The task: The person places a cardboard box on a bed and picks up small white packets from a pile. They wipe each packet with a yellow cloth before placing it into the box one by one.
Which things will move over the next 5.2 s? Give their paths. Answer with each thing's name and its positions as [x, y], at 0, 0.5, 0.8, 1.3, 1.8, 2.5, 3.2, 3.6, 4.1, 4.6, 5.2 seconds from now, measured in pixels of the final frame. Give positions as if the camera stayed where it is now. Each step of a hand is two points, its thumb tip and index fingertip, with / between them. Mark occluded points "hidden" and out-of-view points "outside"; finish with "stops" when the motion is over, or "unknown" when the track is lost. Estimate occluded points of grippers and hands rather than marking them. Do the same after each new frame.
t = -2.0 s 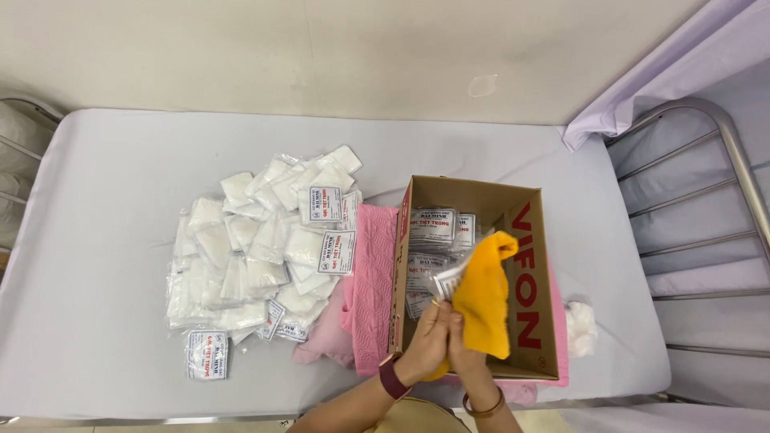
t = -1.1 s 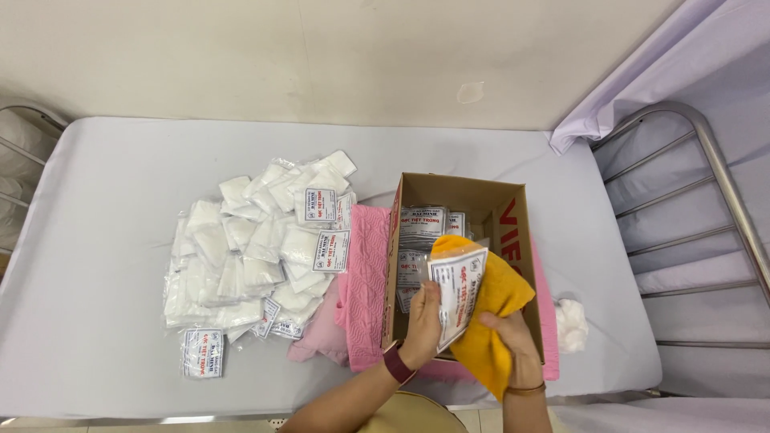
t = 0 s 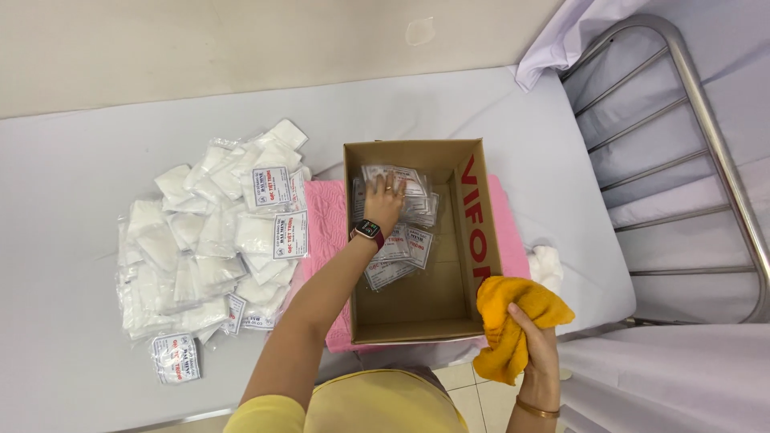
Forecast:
yellow cloth: [515, 322] [519, 323] [524, 316] [515, 308] [438, 268] [440, 236] [476, 283] [480, 262] [447, 267] [477, 279] [481, 282]
white gauze packet: [289, 235] [289, 235] [289, 235] [308, 218] [387, 211] [408, 236] [429, 259] [437, 239] [435, 217] [427, 189] [386, 184]
left hand: [397, 200]/[406, 180] [419, 213]/[423, 186] [316, 179]/[305, 168] [313, 234]/[298, 239] [382, 266]/[379, 232] [401, 257]/[424, 240] [448, 311]/[466, 269] [426, 268]/[449, 261] [428, 237]/[446, 231] [422, 204]/[436, 187] [407, 200]/[412, 171]
right hand: [515, 305]/[518, 292] [521, 306]/[525, 294] [521, 299]/[526, 287] [516, 292]/[525, 283] [418, 293]/[434, 263] [421, 260]/[442, 236] [454, 268]/[458, 248] [446, 274]/[470, 245] [433, 276]/[453, 252] [493, 262]/[487, 253] [501, 268]/[500, 257]

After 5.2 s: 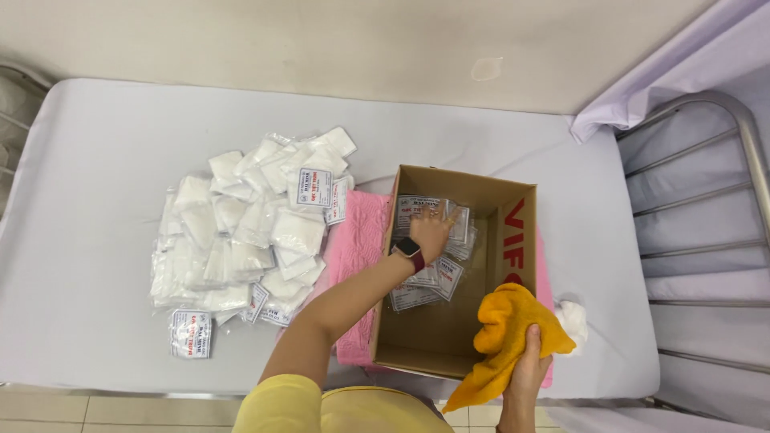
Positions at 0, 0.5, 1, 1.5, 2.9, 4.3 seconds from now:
yellow cloth: [511, 337] [513, 332] [500, 328] [479, 293] [468, 289] [488, 360]
white gauze packet: [297, 231] [297, 231] [304, 210] [359, 243] [447, 337] [422, 224]
left hand: [442, 233]/[452, 205] [306, 229]/[304, 204] [311, 234]/[322, 218] [319, 237]/[349, 232] [423, 317]/[439, 291] [416, 222]/[422, 208]
right hand: [537, 327]/[534, 313] [540, 321]/[537, 309] [518, 313]/[513, 309] [470, 310]/[475, 293] [458, 271]/[466, 260] [511, 347]/[506, 332]

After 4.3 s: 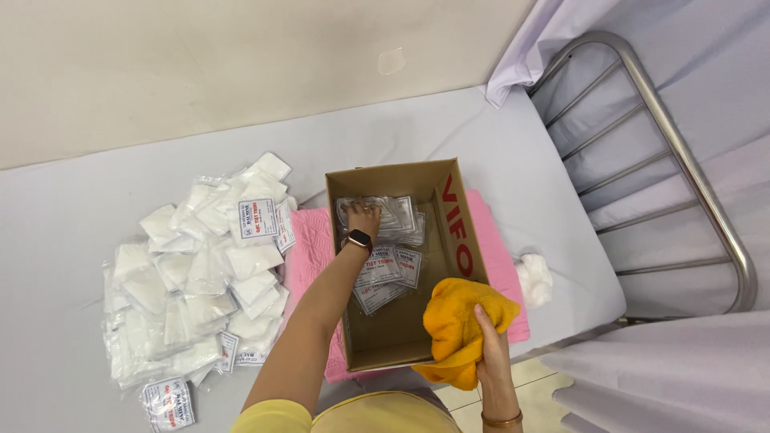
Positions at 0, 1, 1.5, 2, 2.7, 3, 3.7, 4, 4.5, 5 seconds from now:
yellow cloth: [463, 327] [479, 328] [475, 331] [467, 319] [381, 296] [381, 287] [429, 257] [419, 341] [483, 328] [498, 320]
white gauze packet: [379, 216] [362, 208] stops
white gauze packet: [168, 404] [168, 404] [181, 377] [160, 392] [302, 287] [334, 296] [409, 318] [390, 264] [373, 257] [359, 251]
left hand: [374, 217]/[378, 202] [234, 370]/[211, 373] [228, 370]/[248, 366] [185, 405]/[186, 406] [354, 307]/[366, 278] [369, 304]/[393, 285] [446, 357]/[410, 290] [401, 268]/[395, 245] [386, 269]/[392, 246] [335, 220]/[327, 204]
right hand: [480, 308]/[476, 295] [491, 303]/[492, 294] [485, 305]/[491, 295] [470, 295]/[478, 280] [378, 338]/[387, 291] [358, 329]/[380, 283] [469, 291]/[416, 270] [456, 317]/[424, 301] [536, 327]/[509, 300] [550, 315]/[524, 292]

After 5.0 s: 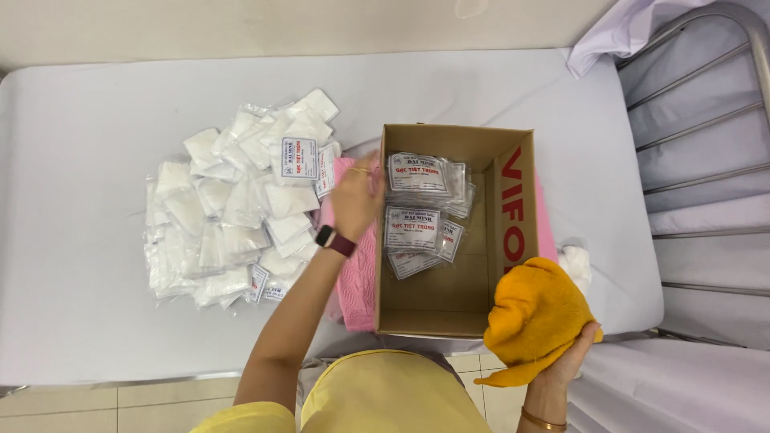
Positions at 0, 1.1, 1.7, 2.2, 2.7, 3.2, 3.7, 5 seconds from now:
yellow cloth: [537, 319] [529, 309] [472, 270] [471, 245] [429, 255] [486, 305] [469, 259] [474, 306]
white gauze packet: [289, 229] [301, 222] [343, 228] [431, 281] [381, 275] [406, 299] [409, 288] [452, 306]
left hand: [382, 178]/[377, 159] [315, 228]/[318, 212] [319, 242]/[338, 229] [413, 318]/[433, 275] [382, 256]/[400, 243] [363, 259]/[386, 253] [400, 280]/[420, 265] [454, 328]/[431, 246]
right hand: [600, 328]/[570, 296] [586, 308]/[561, 288] [469, 297]/[472, 268] [467, 261]/[471, 232] [393, 289]/[409, 262] [462, 284]/[477, 241] [418, 272]/[440, 251] [428, 302]/[458, 277]

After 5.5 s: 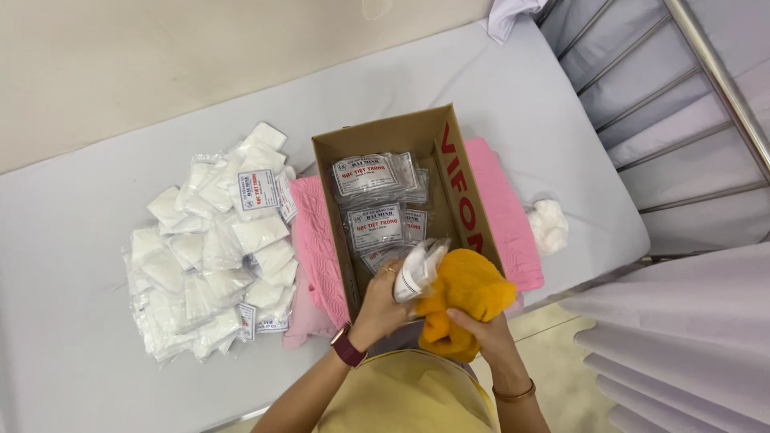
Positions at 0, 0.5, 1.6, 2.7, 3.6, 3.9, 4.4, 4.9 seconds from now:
yellow cloth: [464, 301] [509, 303] [520, 306] [446, 288] [421, 248] [423, 301] [368, 275] [392, 298]
white gauze packet: [417, 271] [377, 235] [345, 243] stops
white gauze packet: [263, 293] [263, 293] [290, 308] [259, 287] [359, 287] [358, 285] [354, 329] [343, 280]
left hand: [420, 300]/[412, 253] [377, 244]/[377, 218] [307, 315]/[296, 288] [254, 309]/[256, 284] [362, 296]/[386, 267] [327, 270]/[338, 249] [358, 298]/[378, 271] [335, 268]/[353, 243]
right hand: [448, 314]/[458, 279] [505, 298]/[513, 279] [516, 298]/[529, 278] [441, 301]/[446, 279] [399, 271]/[414, 241] [419, 275]/[406, 256] [358, 310]/[364, 271] [375, 329]/[387, 292]

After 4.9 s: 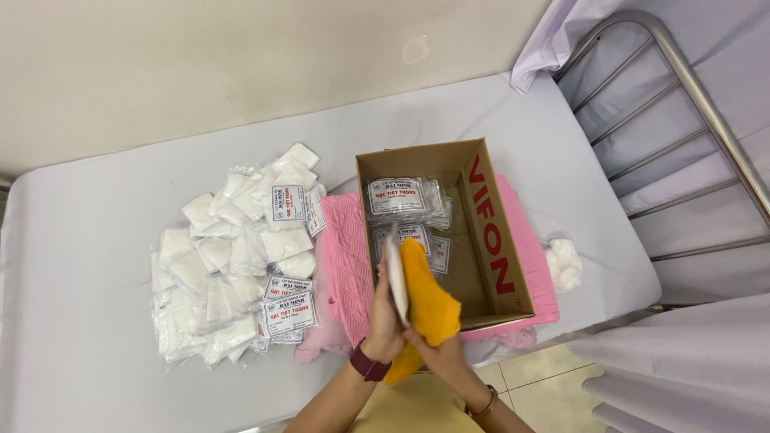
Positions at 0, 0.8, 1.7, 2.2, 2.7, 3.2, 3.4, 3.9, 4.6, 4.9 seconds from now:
yellow cloth: [427, 303] [506, 375] [528, 349] [533, 338] [505, 285] [451, 255] [445, 260] [437, 250] [425, 290] [439, 335]
white gauze packet: [396, 274] [481, 342] [387, 201] stops
white gauze packet: [289, 313] [289, 313] [289, 313] [304, 320] [295, 278] [404, 277] [408, 279] [397, 294] [411, 299] [419, 280]
left hand: [380, 267]/[394, 246] [455, 365]/[491, 354] [385, 246]/[382, 221] [303, 326]/[302, 334] [293, 291]/[291, 283] [411, 295]/[440, 276] [409, 291]/[432, 271] [387, 285]/[405, 278] [411, 284]/[376, 247] [400, 280]/[399, 250]
right hand: [408, 332]/[421, 297] [499, 333]/[484, 320] [555, 324]/[531, 315] [562, 314]/[542, 307] [513, 300]/[518, 277] [416, 293]/[432, 255] [435, 272]/[438, 253] [433, 262]/[435, 242] [438, 302]/[411, 289] [424, 312]/[429, 287]

